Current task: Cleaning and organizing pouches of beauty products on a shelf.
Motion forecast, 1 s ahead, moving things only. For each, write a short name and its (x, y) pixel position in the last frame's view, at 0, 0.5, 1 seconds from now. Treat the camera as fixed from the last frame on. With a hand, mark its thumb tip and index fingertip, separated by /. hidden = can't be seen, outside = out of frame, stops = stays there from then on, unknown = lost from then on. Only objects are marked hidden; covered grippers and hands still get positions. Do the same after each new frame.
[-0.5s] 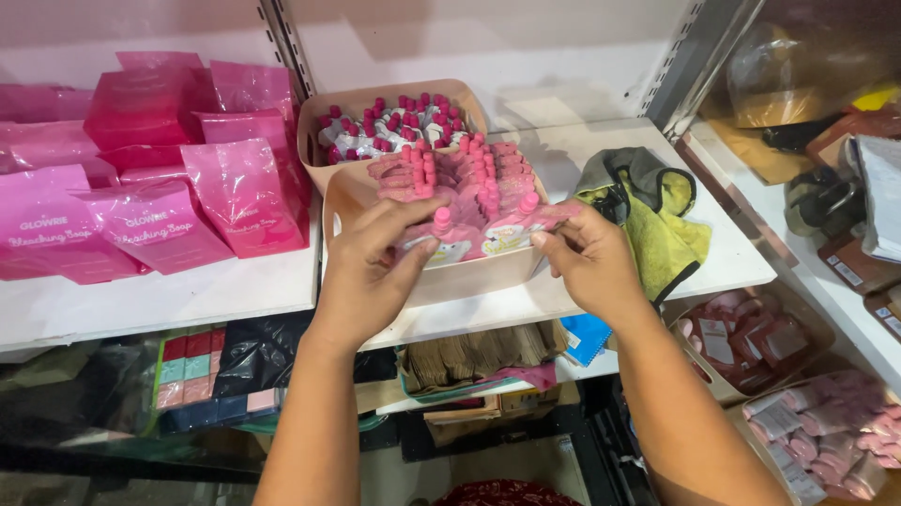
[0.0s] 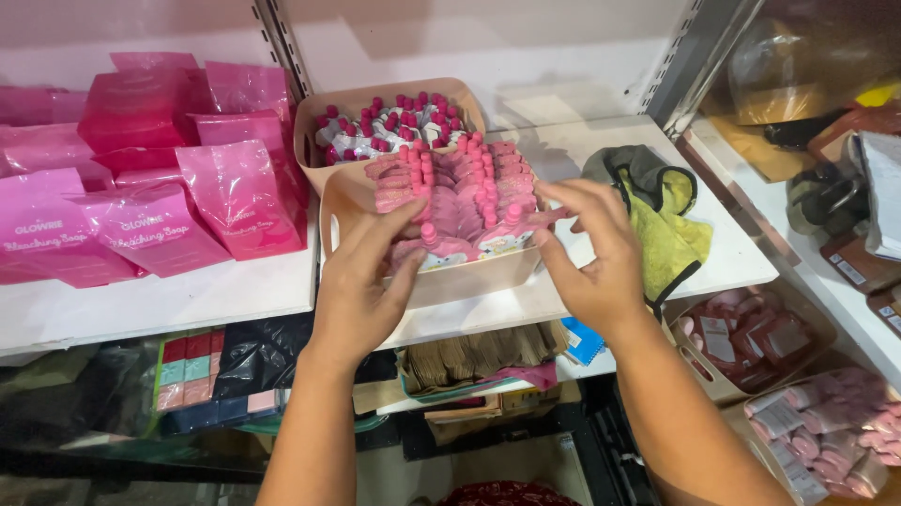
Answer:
pink spouted pouch: (508, 235) (501, 252) hidden
left hand: (420, 255)/(421, 202) (415, 270)/(428, 251) (436, 271)/(430, 257)
right hand: (540, 231)/(542, 187) (529, 254)/(522, 243) (515, 269)/(507, 243)

